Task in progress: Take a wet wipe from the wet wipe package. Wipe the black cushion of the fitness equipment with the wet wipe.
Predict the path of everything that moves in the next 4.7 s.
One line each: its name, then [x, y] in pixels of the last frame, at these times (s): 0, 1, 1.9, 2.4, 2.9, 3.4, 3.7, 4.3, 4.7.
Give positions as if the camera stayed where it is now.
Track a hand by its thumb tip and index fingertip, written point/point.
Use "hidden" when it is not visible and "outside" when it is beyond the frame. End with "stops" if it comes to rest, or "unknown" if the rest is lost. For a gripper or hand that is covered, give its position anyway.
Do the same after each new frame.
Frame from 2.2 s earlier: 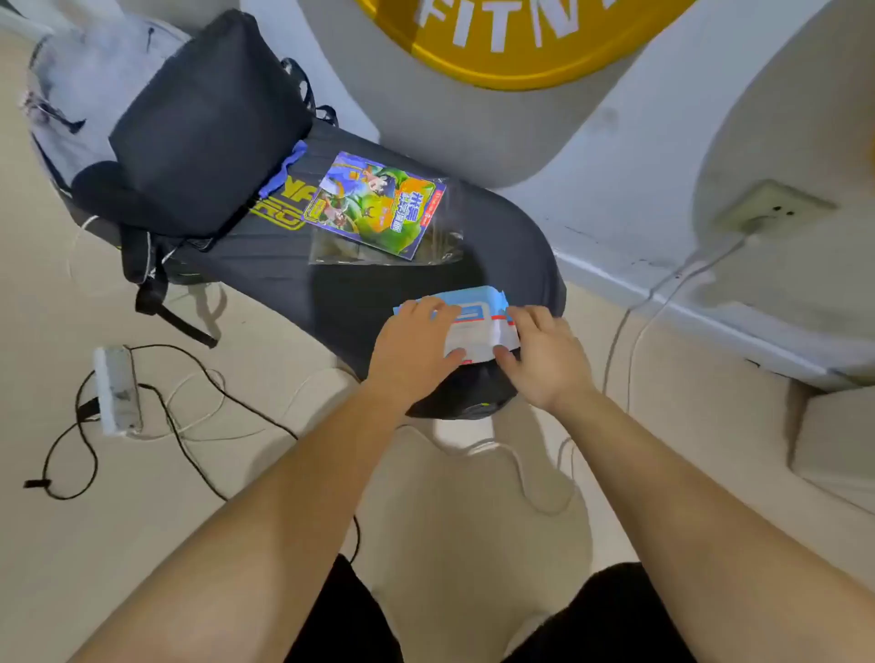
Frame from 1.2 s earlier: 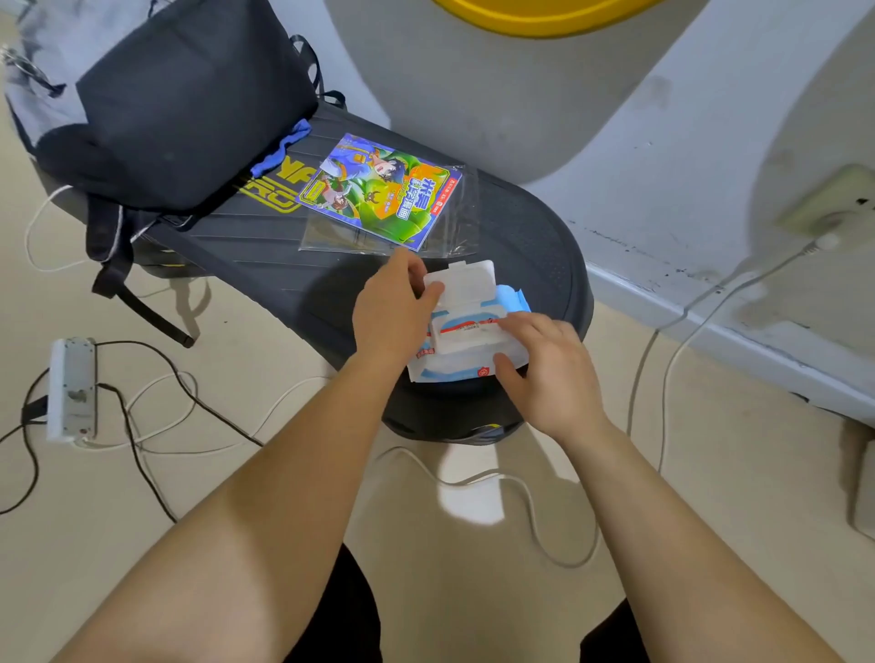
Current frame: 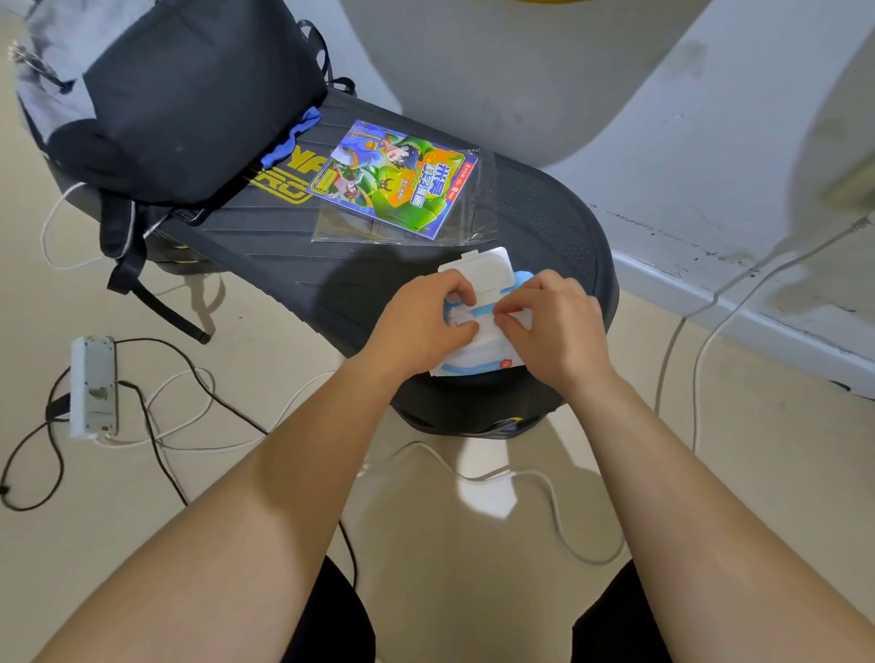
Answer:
blue and white wet wipe package: [481, 328] [507, 322] [510, 322] [490, 320] [483, 315] stops
white wet wipe: hidden [581, 263] [575, 326] [650, 356] hidden hidden hidden hidden hidden
left hand: [473, 324]/[471, 302] [496, 316]/[475, 282] [479, 327]/[499, 295] [503, 367]/[509, 330] unknown
right hand: [500, 304]/[496, 298] [629, 249]/[621, 252] [580, 298]/[557, 289] [668, 361]/[648, 335] unknown

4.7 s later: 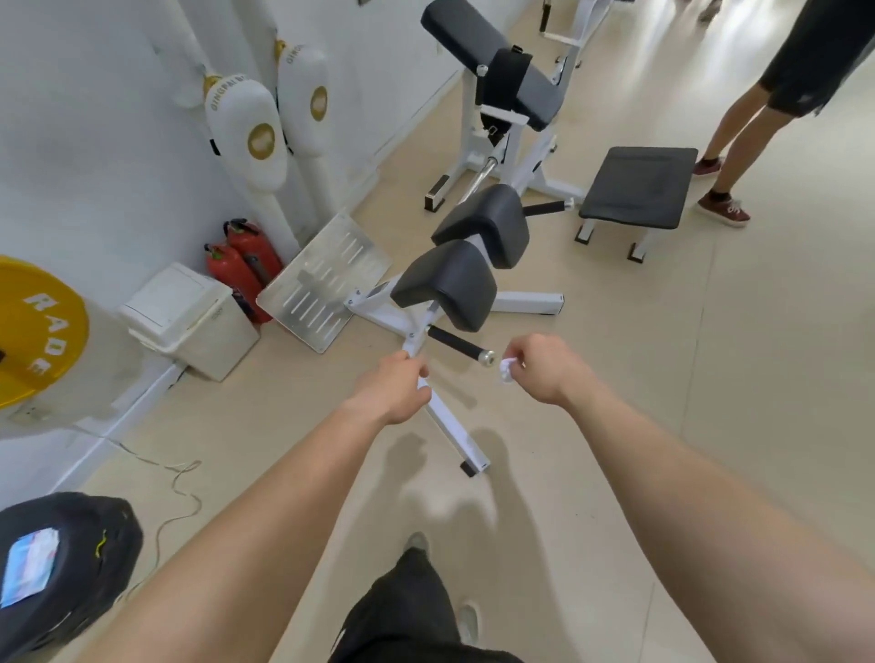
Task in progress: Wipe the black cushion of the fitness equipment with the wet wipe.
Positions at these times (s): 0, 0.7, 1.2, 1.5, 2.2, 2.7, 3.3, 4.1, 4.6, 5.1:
white wet wipe: [507, 368] [554, 256] [524, 228] [490, 233] [459, 226] [451, 210] [445, 253] [435, 259] [431, 261] [435, 270]
left hand: [426, 384]/[424, 368] [517, 270]/[509, 268] [515, 238]/[499, 237] [496, 232]/[488, 229] [452, 232]/[447, 227] [440, 224]/[442, 220] [430, 259]/[427, 266] [426, 263]/[422, 263] [421, 267]/[412, 270] [429, 294]/[420, 301]
right hand: [519, 364]/[509, 373] [563, 243]/[552, 252] [523, 215]/[518, 222] [494, 224]/[492, 225] [455, 211]/[458, 216] [454, 189]/[452, 192] [446, 237]/[445, 238] [445, 262]/[429, 264] stops

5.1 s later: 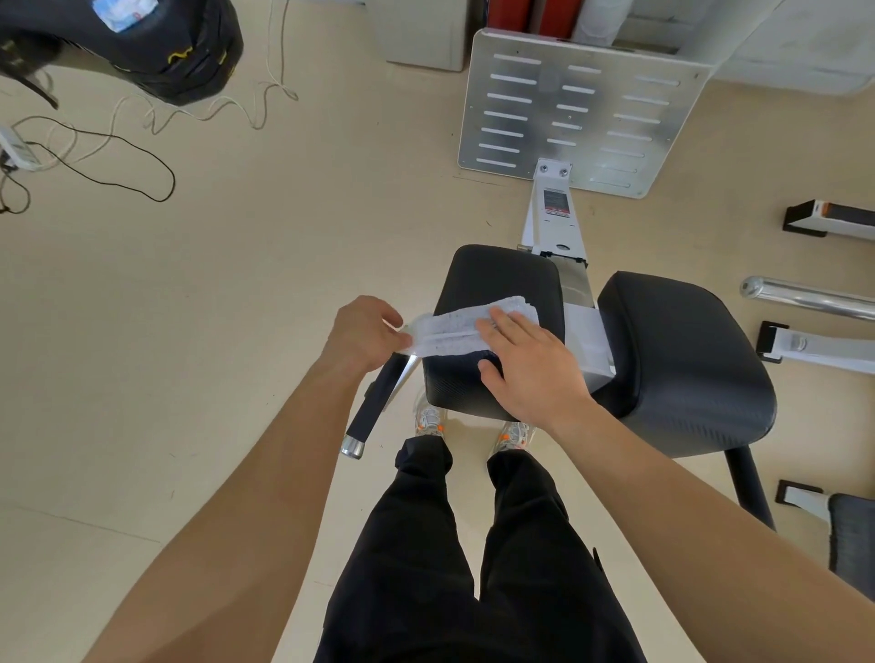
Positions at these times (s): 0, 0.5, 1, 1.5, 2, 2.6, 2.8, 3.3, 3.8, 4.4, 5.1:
white wet wipe: [468, 329] [488, 333] [505, 312] [506, 334] [504, 278] [503, 261] [502, 261] [489, 260] [486, 307] [521, 286] [499, 309]
left hand: [408, 334]/[400, 320] [417, 312]/[410, 295] [493, 316]/[487, 288] [487, 332]/[484, 308] [491, 279]/[492, 254] [489, 261]/[491, 239] [490, 259]/[494, 241] [477, 264]/[483, 244] [470, 307]/[482, 278] [501, 288]/[512, 265] [476, 320]/[490, 289]
right hand: [481, 356]/[483, 317] [505, 364]/[507, 331] [520, 322]/[525, 291] [522, 333]/[525, 317] [515, 286]/[521, 262] [512, 267]/[519, 247] [513, 265]/[516, 245] [497, 267]/[498, 244] [506, 318]/[505, 283] [541, 298]/[542, 269] [516, 327]/[516, 286]

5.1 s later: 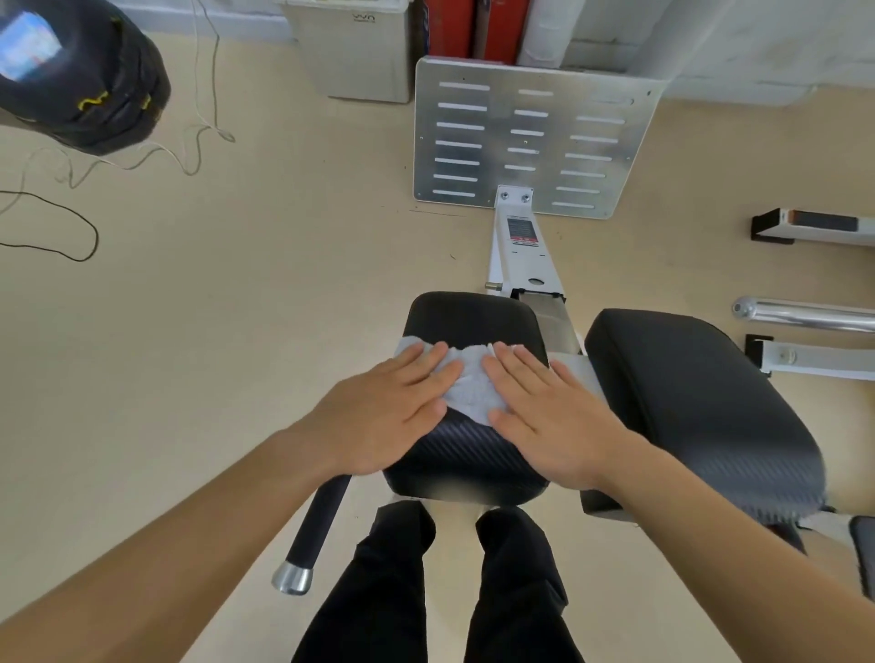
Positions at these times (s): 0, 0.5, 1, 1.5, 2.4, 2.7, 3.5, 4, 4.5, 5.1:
white wet wipe: [470, 380] [474, 362] [470, 439] [489, 448] [453, 491] [451, 474] [461, 483] [455, 479] [460, 493] [466, 495]
left hand: [441, 400]/[457, 354] [449, 375]/[464, 338] [439, 475]/[440, 413] [455, 470]/[452, 410] [422, 516]/[415, 468] [433, 471]/[414, 440] [450, 496]/[424, 463] [439, 479]/[394, 460] [448, 491]/[417, 478] [453, 499]/[429, 480]
right hand: [493, 403]/[489, 347] [492, 385]/[490, 338] [490, 484]/[507, 417] [499, 493]/[529, 425] [477, 524]/[497, 467] [472, 491]/[488, 443] [478, 492]/[503, 462] [466, 492]/[497, 459] [478, 495]/[499, 482] [478, 503]/[503, 493]

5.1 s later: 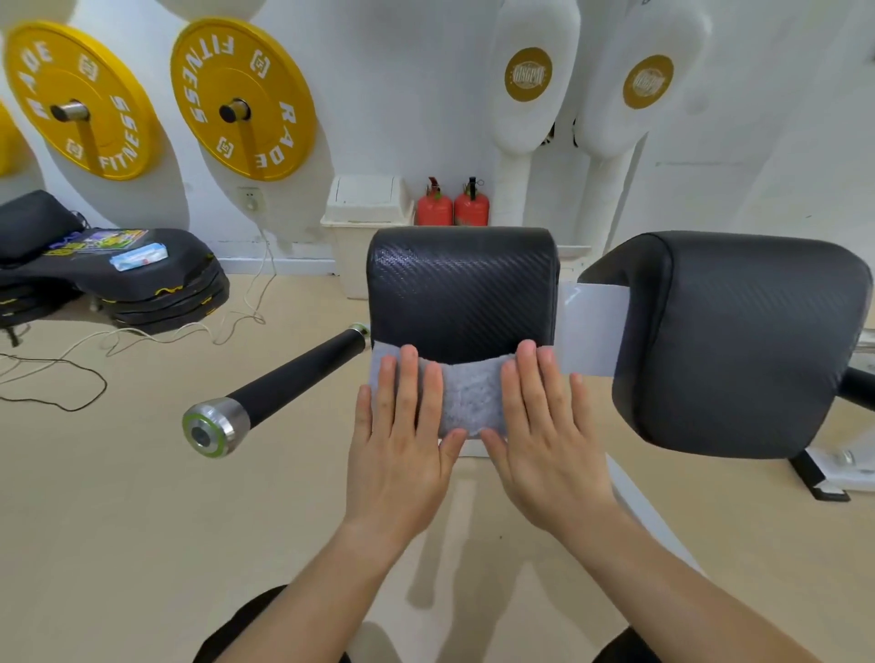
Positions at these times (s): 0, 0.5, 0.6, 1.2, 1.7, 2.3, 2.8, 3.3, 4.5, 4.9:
white wet wipe: [472, 394] [436, 302] [446, 355] [503, 299] [612, 259] [764, 220] [722, 232] [728, 235] [653, 257] [650, 276]
left hand: [457, 426]/[423, 361] [426, 332]/[381, 273] [436, 387]/[392, 328] [473, 308]/[454, 253] [572, 224]/[571, 212] [715, 200]/[701, 193] [735, 224]/[684, 244] [725, 226]/[698, 227] [647, 248]/[628, 254] [647, 269]/[633, 272]
right hand: [490, 422]/[515, 355] [459, 324]/[476, 252] [472, 384]/[490, 314] [523, 320]/[550, 259] [633, 273]/[642, 219] [828, 219]/[807, 204] [765, 222]/[727, 252] [753, 208]/[727, 242] [671, 245]/[647, 254] [659, 270]/[645, 276]

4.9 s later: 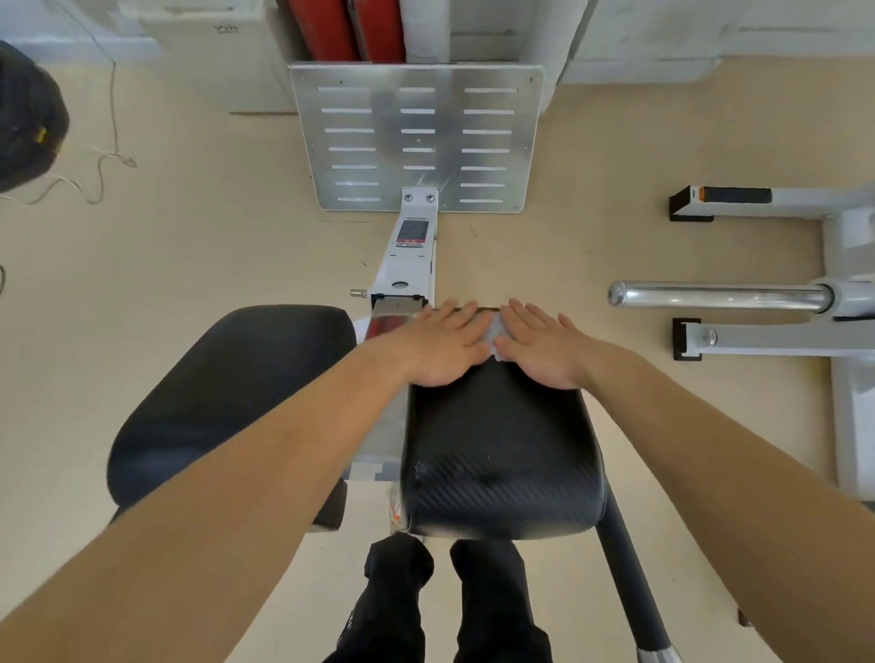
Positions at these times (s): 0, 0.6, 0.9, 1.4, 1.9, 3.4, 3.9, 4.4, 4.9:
white wet wipe: [495, 332] [520, 396] [518, 474] [519, 498] [517, 518] [464, 530] [502, 538] [537, 515] [466, 534]
left hand: [482, 344]/[485, 309] [507, 411]/[508, 361] [492, 485]/[494, 412] [494, 519]/[483, 448] [487, 526]/[481, 498] [451, 545]/[431, 518] [475, 534]/[485, 530] [520, 517]/[535, 478] [431, 548]/[423, 528]
right hand: [498, 338]/[503, 306] [530, 407]/[542, 360] [526, 516]/[559, 448] [535, 530]/[565, 460] [526, 534]/[569, 490] [482, 526]/[499, 522] [507, 541]/[543, 532] [540, 535]/[594, 512] [493, 538]/[516, 510]

